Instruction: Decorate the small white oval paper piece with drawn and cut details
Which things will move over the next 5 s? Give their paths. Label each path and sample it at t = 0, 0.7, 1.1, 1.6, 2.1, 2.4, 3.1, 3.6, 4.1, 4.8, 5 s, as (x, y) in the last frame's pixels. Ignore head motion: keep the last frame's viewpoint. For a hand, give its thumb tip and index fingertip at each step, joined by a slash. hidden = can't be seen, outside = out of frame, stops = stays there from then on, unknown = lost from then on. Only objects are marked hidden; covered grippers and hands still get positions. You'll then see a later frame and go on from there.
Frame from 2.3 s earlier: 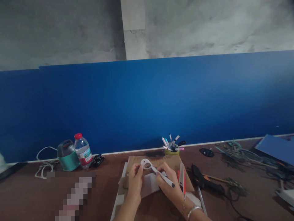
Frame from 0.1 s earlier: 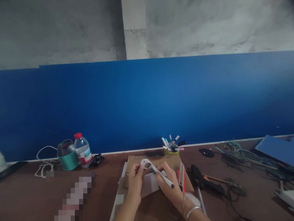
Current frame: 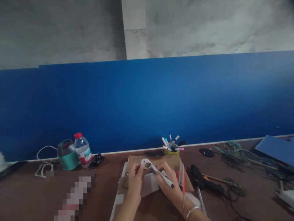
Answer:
small white oval paper piece: (146, 163) (146, 163) (146, 163) (146, 163) (146, 162) (146, 162) (146, 162) (147, 163) (146, 163) (142, 162) (139, 160)
white marker with black end: (163, 177) (161, 177) (160, 177) (161, 177) (159, 176) (158, 176) (158, 175) (159, 175) (159, 175) (156, 171) (159, 171)
left hand: (144, 163)/(143, 168) (145, 164)/(144, 168) (145, 164)/(144, 168) (144, 164)/(143, 169) (144, 164)/(144, 168) (144, 164)/(144, 169) (145, 164)/(144, 169) (145, 165)/(144, 169) (145, 164)/(144, 169) (140, 162)/(140, 163) (138, 160)/(139, 163)
right hand: (159, 175)/(158, 174) (158, 176)/(155, 176) (159, 177)/(155, 175) (158, 176)/(155, 175) (156, 174)/(153, 174) (156, 174)/(152, 174) (155, 173)/(152, 174) (155, 173)/(153, 173) (156, 173)/(153, 172) (152, 170)/(150, 173) (153, 172)/(152, 175)

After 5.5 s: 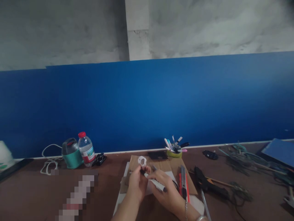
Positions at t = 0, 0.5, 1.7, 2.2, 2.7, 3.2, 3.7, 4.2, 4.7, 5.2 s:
small white oval paper piece: (142, 161) hidden (145, 162) (150, 164) (154, 166) (149, 163) (148, 162) (149, 161) (153, 165) (143, 160)
white marker with black end: (156, 184) (160, 179) (163, 167) (163, 167) (164, 167) (165, 168) (164, 165) (156, 181) (158, 176) (159, 171)
black marker cap: (143, 172) hidden hidden hidden hidden hidden hidden (149, 178) (147, 175) (145, 172)
right hand: (152, 183)/(148, 181) (153, 177)/(150, 176) (174, 178)/(163, 173) (164, 176)/(158, 166) (159, 173)/(154, 164) (168, 167)/(160, 163) (168, 166)/(164, 165) (155, 181)/(153, 187) (154, 182)/(151, 185) (161, 177)/(153, 167)

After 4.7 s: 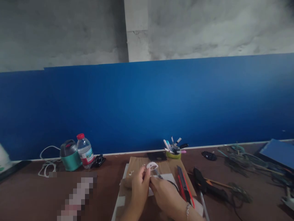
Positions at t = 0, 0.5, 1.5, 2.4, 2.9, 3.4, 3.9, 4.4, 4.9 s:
small white oval paper piece: (152, 166) (143, 161) (151, 166) stops
white marker with black end: (157, 178) (158, 173) (170, 179) (167, 181) stops
left hand: (149, 168)/(151, 172) (140, 164)/(142, 167) (147, 168)/(149, 171) (149, 169)/(152, 173) stops
right hand: (153, 184)/(150, 187) (160, 179)/(152, 169) (159, 171)/(160, 172) (157, 171)/(158, 173) stops

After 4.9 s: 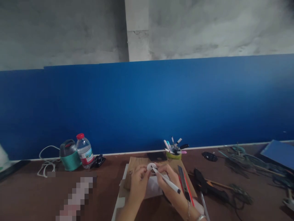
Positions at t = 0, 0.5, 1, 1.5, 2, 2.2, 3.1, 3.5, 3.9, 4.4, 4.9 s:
white marker with black end: (168, 181) (168, 181) (168, 181) (167, 181) (174, 175) (169, 175) (167, 185) (168, 182) stops
left hand: (150, 169)/(152, 174) (150, 169)/(151, 173) (150, 169)/(152, 173) (150, 169)/(152, 175) (148, 167)/(151, 170) stops
right hand: (157, 173)/(159, 175) (157, 173)/(159, 175) (157, 172)/(159, 174) (157, 173)/(159, 174) (166, 167)/(162, 164) (159, 169)/(159, 163) (158, 175)/(154, 169) (159, 173)/(159, 172) stops

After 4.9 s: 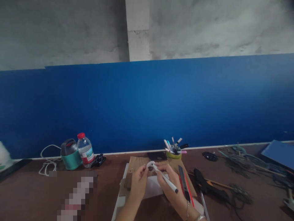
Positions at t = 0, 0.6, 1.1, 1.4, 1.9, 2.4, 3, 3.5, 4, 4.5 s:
small white oval paper piece: (151, 166) (151, 167) (142, 161) (139, 159) (140, 162) (144, 160) (149, 166) (145, 164) (146, 164) (153, 169)
white marker with black end: (166, 180) (167, 181) (169, 176) (169, 174) (165, 169) (163, 166) (162, 167) (157, 171) (163, 162) hidden
black marker cap: hidden hidden hidden hidden hidden (149, 168) (152, 175) (154, 180) hidden hidden
left hand: (149, 167)/(152, 168) (149, 167)/(152, 167) (139, 163)/(141, 164) (137, 161)/(138, 162) (139, 161)/(138, 163) (143, 161)/(143, 160) (149, 166)/(150, 166) (143, 163)/(145, 168) (144, 165)/(142, 165) (150, 167)/(151, 166)
right hand: (158, 172)/(157, 172) (159, 173)/(158, 173) (161, 169)/(160, 171) (161, 167)/(160, 170) (159, 165)/(158, 170) (159, 163)/(158, 169) (157, 167)/(155, 171) (153, 173)/(152, 178) (167, 168)/(161, 160) (157, 176)/(152, 163)

